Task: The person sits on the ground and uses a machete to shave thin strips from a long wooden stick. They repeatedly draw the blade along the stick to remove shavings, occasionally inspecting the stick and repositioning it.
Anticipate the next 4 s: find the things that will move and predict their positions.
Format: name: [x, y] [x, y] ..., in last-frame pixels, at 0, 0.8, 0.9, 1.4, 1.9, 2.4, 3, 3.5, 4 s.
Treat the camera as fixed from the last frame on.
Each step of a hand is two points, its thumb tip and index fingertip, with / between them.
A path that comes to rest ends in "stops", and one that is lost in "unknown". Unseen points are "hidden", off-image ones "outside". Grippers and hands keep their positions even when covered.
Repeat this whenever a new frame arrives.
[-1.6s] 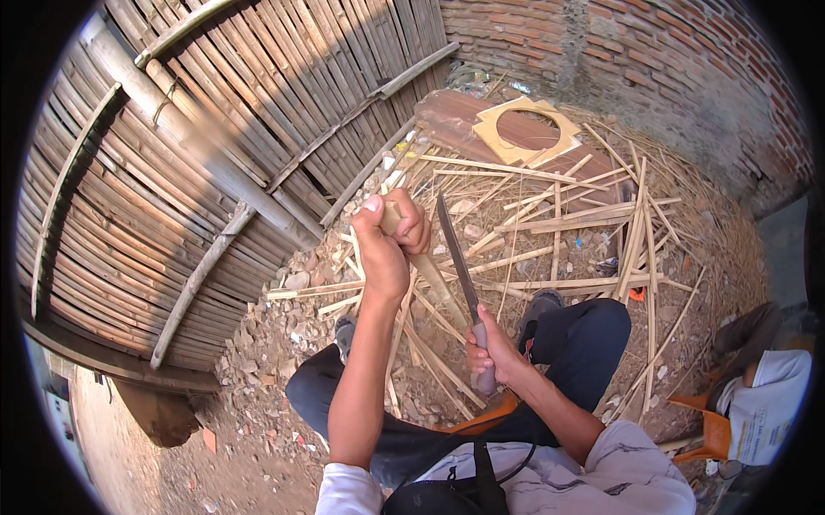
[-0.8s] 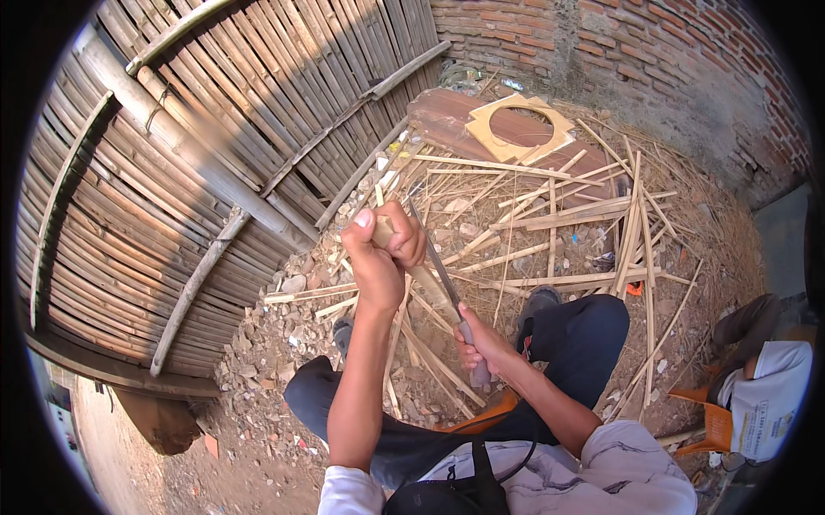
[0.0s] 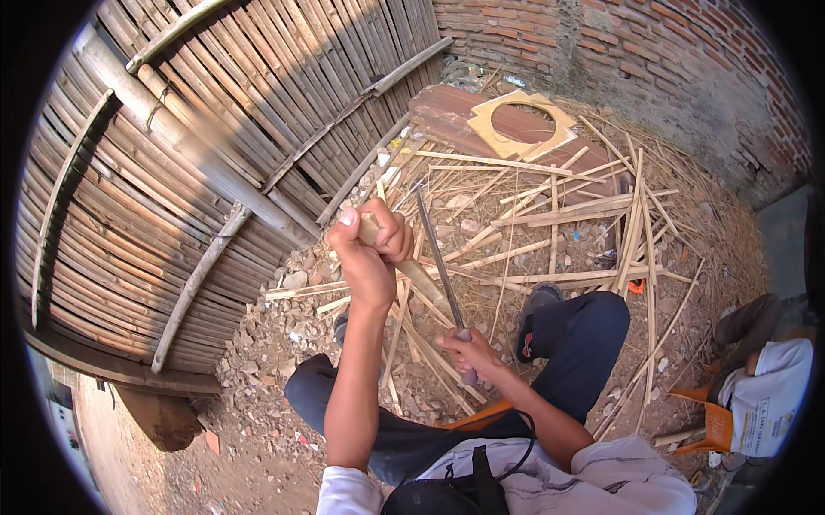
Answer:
machete: [447, 286] [449, 289] [445, 276] [453, 292] [462, 315] [440, 283] [448, 284] [472, 277] [483, 270]
left hand: [343, 208]/[375, 246] [350, 211]/[379, 252] [356, 212]/[384, 256] [353, 231]/[385, 274] [332, 238]/[365, 277] [331, 229]/[367, 267] [340, 228]/[375, 269] [330, 228]/[367, 269] [329, 224]/[368, 263]
right hand: [443, 335]/[454, 346] [450, 342]/[462, 345] [446, 340]/[459, 344] [451, 347]/[461, 347] [456, 355]/[466, 356] [439, 349]/[450, 347] [448, 348]/[458, 348] [463, 342]/[477, 342] [462, 342]/[475, 342]

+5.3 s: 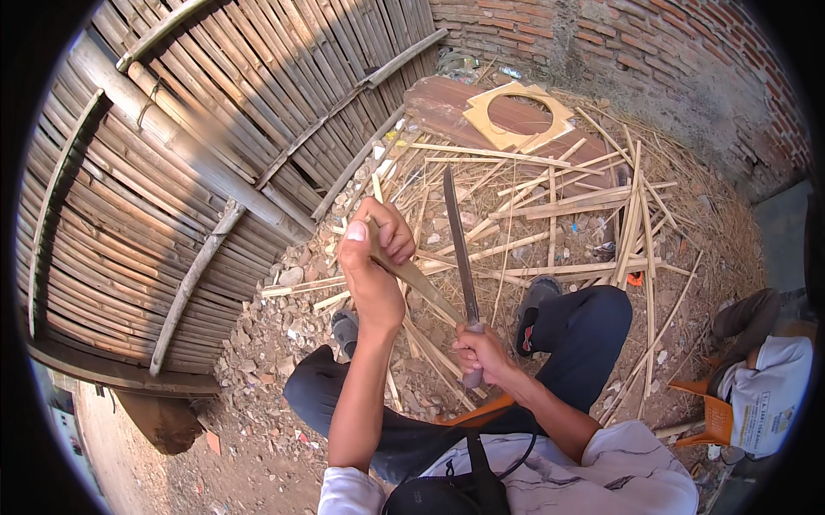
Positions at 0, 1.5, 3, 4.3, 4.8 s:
machete: [465, 277] [446, 284] [425, 293] [436, 305] [418, 293]
long flat bamboo stick: [418, 281] [407, 282] [381, 279] [387, 292] [382, 300]
left hand: [356, 215]/[383, 242] [329, 222]/[345, 267] [294, 215]/[320, 252] [297, 232]/[318, 269] [285, 255]/[310, 287]
right hand: [455, 344]/[468, 344] [447, 347]/[453, 345] [430, 351]/[437, 349] [441, 349]/[447, 347] [431, 335]/[438, 338]

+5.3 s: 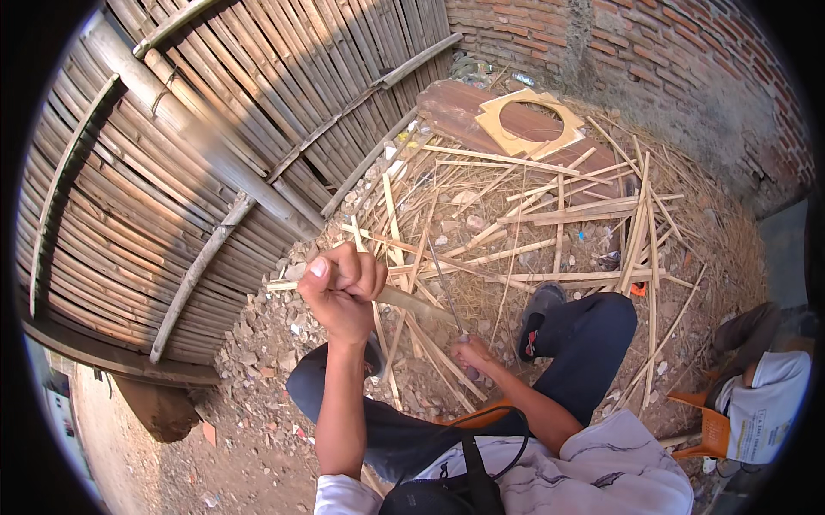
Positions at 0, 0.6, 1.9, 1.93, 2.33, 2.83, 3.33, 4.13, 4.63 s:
machete: [452, 309] [447, 315] [520, 226] [519, 224] [563, 195] [603, 193] [657, 174] [544, 135] [528, 196]
long flat bamboo stick: [402, 300] [361, 319] [293, 291] [300, 287] [400, 263] [426, 268] [512, 211] [458, 230] [463, 232]
left hand: [315, 253]/[336, 287] [227, 325]/[265, 345] [138, 487]/[155, 491] [136, 477]/[154, 481] [175, 407]/[188, 413] [192, 370]/[198, 374] [248, 276]/[233, 268] [475, 238]/[470, 218] [463, 198]/[456, 177]
right hand: [454, 350]/[458, 349] [449, 353]/[454, 354] [504, 240]/[495, 250] [502, 236]/[490, 246] [543, 200]/[525, 205] [584, 189]/[570, 177] [639, 159]/[620, 143] [511, 190]/[500, 199] [539, 251]/[511, 279]

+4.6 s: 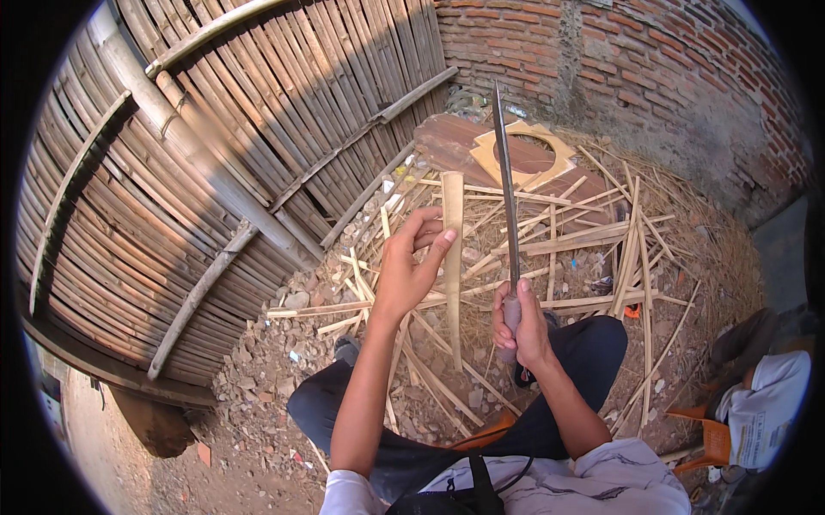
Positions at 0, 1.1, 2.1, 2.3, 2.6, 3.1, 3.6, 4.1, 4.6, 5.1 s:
machete: [512, 229] [468, 311] [448, 311] [464, 336] [443, 311] [441, 317] [456, 336] [467, 347] [461, 336] [495, 306]
long flat bamboo stick: [452, 264] [418, 266] [418, 292] [419, 296] [410, 286] [408, 288] [410, 287] [423, 296] [407, 293] [398, 278]
left hand: [451, 233]/[445, 214] [371, 158]/[379, 203] [365, 225]/[365, 271] [367, 233]/[362, 280] [349, 210]/[364, 253] [339, 210]/[358, 248] [344, 211]/[354, 254] [383, 241]/[365, 280] [365, 259]/[376, 265] [340, 209]/[357, 220]
right hand: [523, 279]/[498, 306] [480, 336]/[467, 362] [461, 330]/[454, 361] [469, 339]/[464, 366] [434, 355]/[445, 363] [429, 362]/[438, 365] [444, 370]/[452, 371] [454, 374]/[462, 375] [452, 371]/[461, 372] [457, 358]/[466, 363]

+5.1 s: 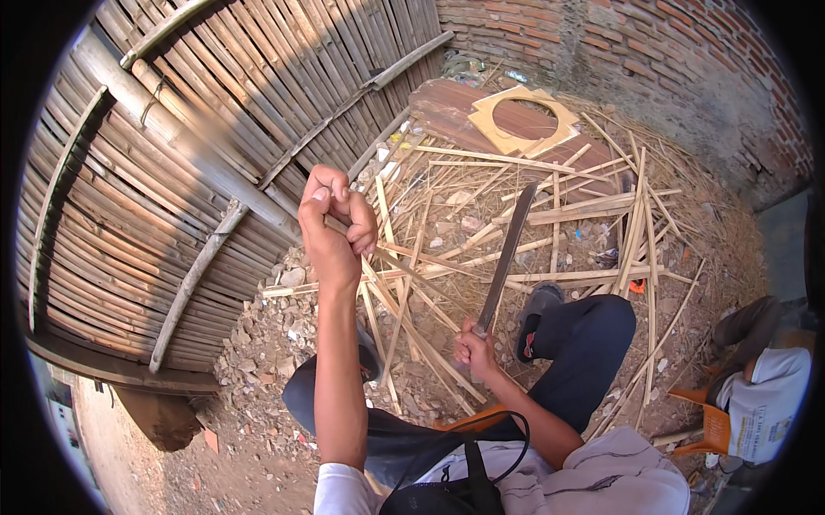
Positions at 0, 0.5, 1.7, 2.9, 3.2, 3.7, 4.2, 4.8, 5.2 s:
machete: [498, 281] [501, 268] [495, 271] [461, 311] [447, 302] [457, 329] [395, 299] [477, 297] [513, 248]
long flat bamboo stick: [391, 260] [394, 261] [383, 266] [380, 273] [376, 282] [357, 293] [342, 326] [394, 266] [416, 258]
left hand: [321, 186]/[341, 197] [313, 182]/[344, 191] [306, 186]/[329, 229] [294, 203]/[314, 243] [290, 217]/[308, 259] [278, 235]/[299, 269] [174, 356]/[204, 381] [322, 192]/[346, 225] [365, 164]/[372, 211]
right hand: [458, 336]/[468, 341] [456, 329]/[467, 335] [462, 336]/[471, 337] [457, 354]/[461, 354] [449, 354]/[455, 353] [460, 353]/[464, 355] [420, 352]/[428, 350] [458, 340]/[466, 342] [469, 324]/[479, 325]

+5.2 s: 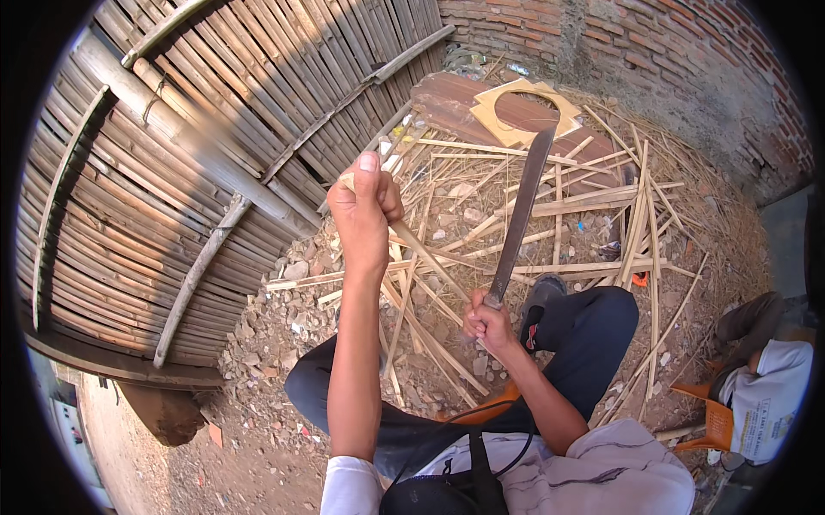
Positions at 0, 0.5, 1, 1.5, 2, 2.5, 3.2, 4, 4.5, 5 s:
machete: [514, 238] [486, 265] [493, 267] [480, 265] [473, 249] [457, 270] [466, 297] [447, 311] [445, 250] [506, 234]
long flat bamboo stick: [415, 245] [402, 248] [390, 249] [395, 251] [408, 251] [390, 254] [395, 251] [366, 280] [293, 343] [271, 293]
left hand: [364, 152]/[371, 199] [351, 177]/[352, 220] [324, 166]/[337, 207] [328, 162]/[348, 201] [351, 159]/[363, 202] [322, 167]/[339, 206] [325, 167]/[344, 202] [262, 227]/[290, 256] [119, 438]/[148, 451] [127, 493]/[152, 500]
right hand: [470, 314]/[480, 316] [467, 322]/[477, 324] [462, 323]/[473, 326] [458, 326]/[465, 328] [453, 319]/[463, 319] [450, 330]/[456, 329] [460, 327]/[466, 326] [446, 339]/[451, 339] [458, 305]/[464, 308] [502, 260]/[504, 269]

